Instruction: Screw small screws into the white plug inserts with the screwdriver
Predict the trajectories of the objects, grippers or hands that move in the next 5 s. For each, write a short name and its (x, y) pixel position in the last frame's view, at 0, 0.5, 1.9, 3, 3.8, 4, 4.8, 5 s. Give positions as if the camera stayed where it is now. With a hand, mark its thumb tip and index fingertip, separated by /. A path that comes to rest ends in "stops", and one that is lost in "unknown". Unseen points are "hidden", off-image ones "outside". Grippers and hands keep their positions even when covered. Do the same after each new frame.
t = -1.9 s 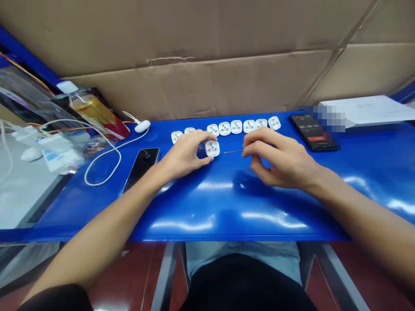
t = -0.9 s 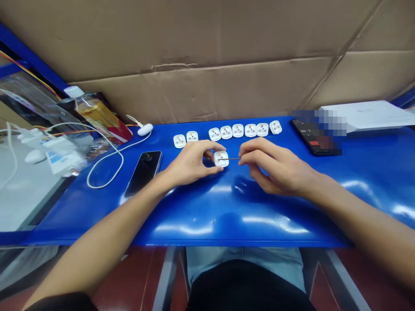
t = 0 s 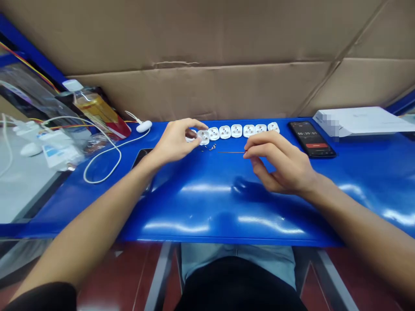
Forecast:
small red-handled screwdriver: (243, 153) (243, 154) (242, 162) stops
white plug insert: (213, 134) (213, 134) (220, 164) (220, 164) stops
left hand: (203, 139)/(208, 129) (205, 132)/(207, 128) (223, 161)/(220, 154) (222, 175)/(228, 159) (225, 177)/(228, 165) (225, 177)/(230, 163) stops
right hand: (256, 160)/(244, 161) (255, 161)/(243, 159) (242, 162)/(242, 163) (243, 160)/(240, 160) (242, 164)/(237, 164) (240, 164)/(239, 158) (241, 161)/(238, 152) (244, 163)/(233, 156)

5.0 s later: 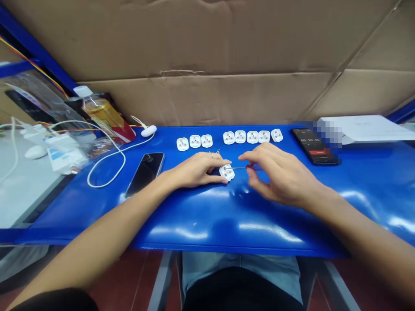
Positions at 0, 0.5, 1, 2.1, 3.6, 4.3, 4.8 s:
left hand: (228, 184)/(234, 168) (229, 185)/(231, 174) (229, 184)/(234, 170) (228, 184)/(235, 169) (229, 182)/(236, 168) (229, 178)/(235, 159) (218, 156)/(221, 154)

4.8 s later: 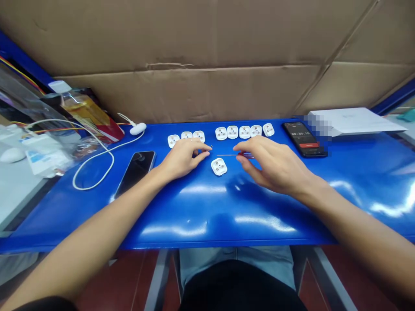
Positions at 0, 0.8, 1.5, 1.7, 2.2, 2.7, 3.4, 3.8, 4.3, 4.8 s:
small red-handled screwdriver: (237, 155) (241, 163) (237, 161) (237, 160) (235, 160) (237, 158) stops
left hand: (211, 152)/(213, 150) (223, 174)/(226, 152) (222, 174)/(224, 158) (222, 172)/(220, 163) (219, 172)/(222, 160) (218, 172)/(223, 156) stops
right hand: (242, 158)/(234, 154) (245, 160)/(237, 157) (240, 164)/(236, 165) (240, 164)/(231, 161) (240, 163)/(232, 162) (238, 162)/(235, 159) (242, 163)/(232, 158) (242, 163)/(233, 156) (238, 163)/(234, 154) (240, 159)/(238, 156)

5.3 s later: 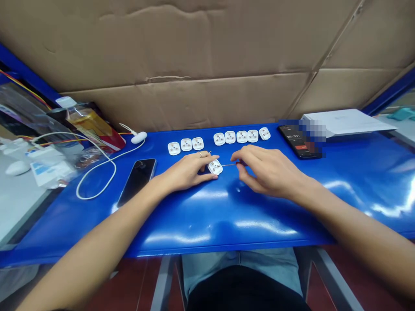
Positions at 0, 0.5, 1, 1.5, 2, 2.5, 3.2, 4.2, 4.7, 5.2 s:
left hand: (217, 176)/(223, 159) (217, 177)/(223, 160) (217, 176)/(222, 159) (218, 175)/(222, 160) (218, 176)/(222, 160) (213, 156)/(215, 156) (205, 156)/(210, 152) (217, 176)/(221, 160) stops
right hand: (240, 164)/(233, 162) (239, 168)/(230, 159) (237, 166)/(235, 160) (236, 170)/(235, 165) (239, 167)/(236, 167) (241, 164)/(229, 157) (237, 165)/(228, 158) (238, 171)/(234, 172) (234, 168)/(233, 162) (235, 169)/(232, 164)

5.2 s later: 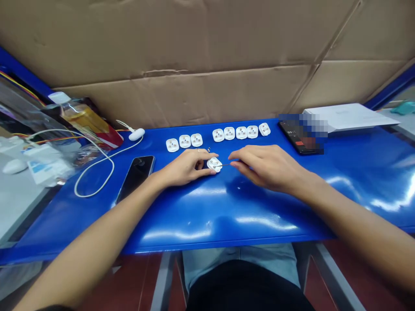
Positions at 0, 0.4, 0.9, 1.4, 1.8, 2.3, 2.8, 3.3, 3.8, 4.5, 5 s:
left hand: (219, 172)/(221, 158) (218, 173)/(221, 158) (218, 174)/(222, 158) (219, 174)/(222, 160) (219, 174)/(223, 158) (219, 174)/(222, 161) (218, 174)/(222, 162) (218, 174)/(222, 161) (218, 175)/(223, 160) (218, 174)/(223, 160) (218, 166)/(222, 150)
right hand: (234, 166)/(231, 161) (232, 167)/(231, 162) (235, 163)/(231, 160) (237, 165)/(227, 156) (237, 165)/(230, 160) (239, 167)/(228, 162) (236, 168)/(227, 160) (234, 165)/(230, 158) (236, 165)/(230, 159) (241, 168)/(231, 169) (244, 162)/(235, 160)

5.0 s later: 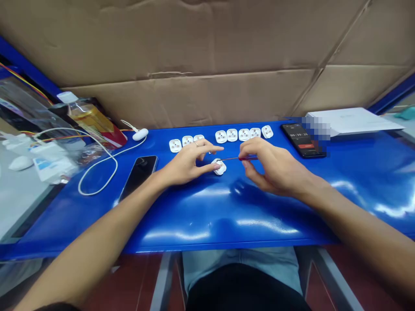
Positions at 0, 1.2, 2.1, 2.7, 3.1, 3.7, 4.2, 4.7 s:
small red-handled screwdriver: (239, 158) (248, 153) (250, 164) (248, 167) (249, 165) (241, 167) (241, 166) (242, 163)
white plug insert: (219, 167) (215, 156) (210, 138) stops
white plug insert: (221, 136) (221, 136) (221, 136) (223, 165) (221, 172) stops
left hand: (220, 167)/(225, 150) (221, 152)/(216, 153) (219, 130)/(218, 129) (227, 159)/(219, 162) (224, 173)/(221, 161) (225, 179)/(228, 166) (225, 180)/(228, 166) (227, 180)/(223, 168)
right hand: (247, 163)/(238, 161) (254, 157)/(245, 151) (245, 166)/(238, 161) (245, 168)/(244, 167) (243, 166)/(245, 166) (238, 170)/(236, 170) (238, 170)/(237, 168) (238, 164)/(245, 165)

